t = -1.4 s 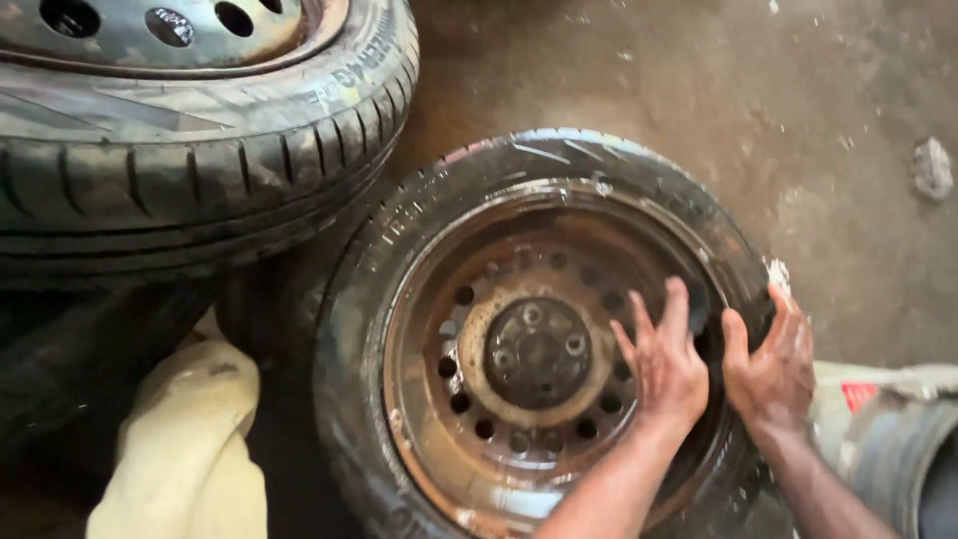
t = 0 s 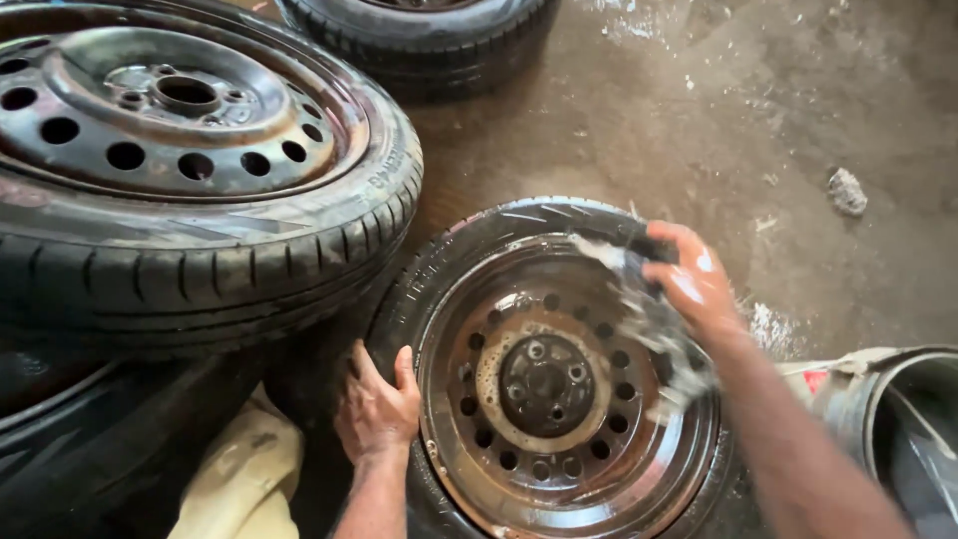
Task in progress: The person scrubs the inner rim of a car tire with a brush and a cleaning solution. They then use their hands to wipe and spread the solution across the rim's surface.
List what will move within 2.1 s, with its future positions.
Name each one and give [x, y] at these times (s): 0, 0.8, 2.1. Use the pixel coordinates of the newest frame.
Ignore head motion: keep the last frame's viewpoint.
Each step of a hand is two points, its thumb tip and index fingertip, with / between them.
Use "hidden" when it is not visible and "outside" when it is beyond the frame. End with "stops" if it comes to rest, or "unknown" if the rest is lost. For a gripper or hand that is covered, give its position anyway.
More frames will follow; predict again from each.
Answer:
small dark scrub brush: [647, 265] [545, 276] [542, 301]
right hand: [648, 280]/[645, 248] [500, 302]/[498, 297] [485, 311]/[476, 305]

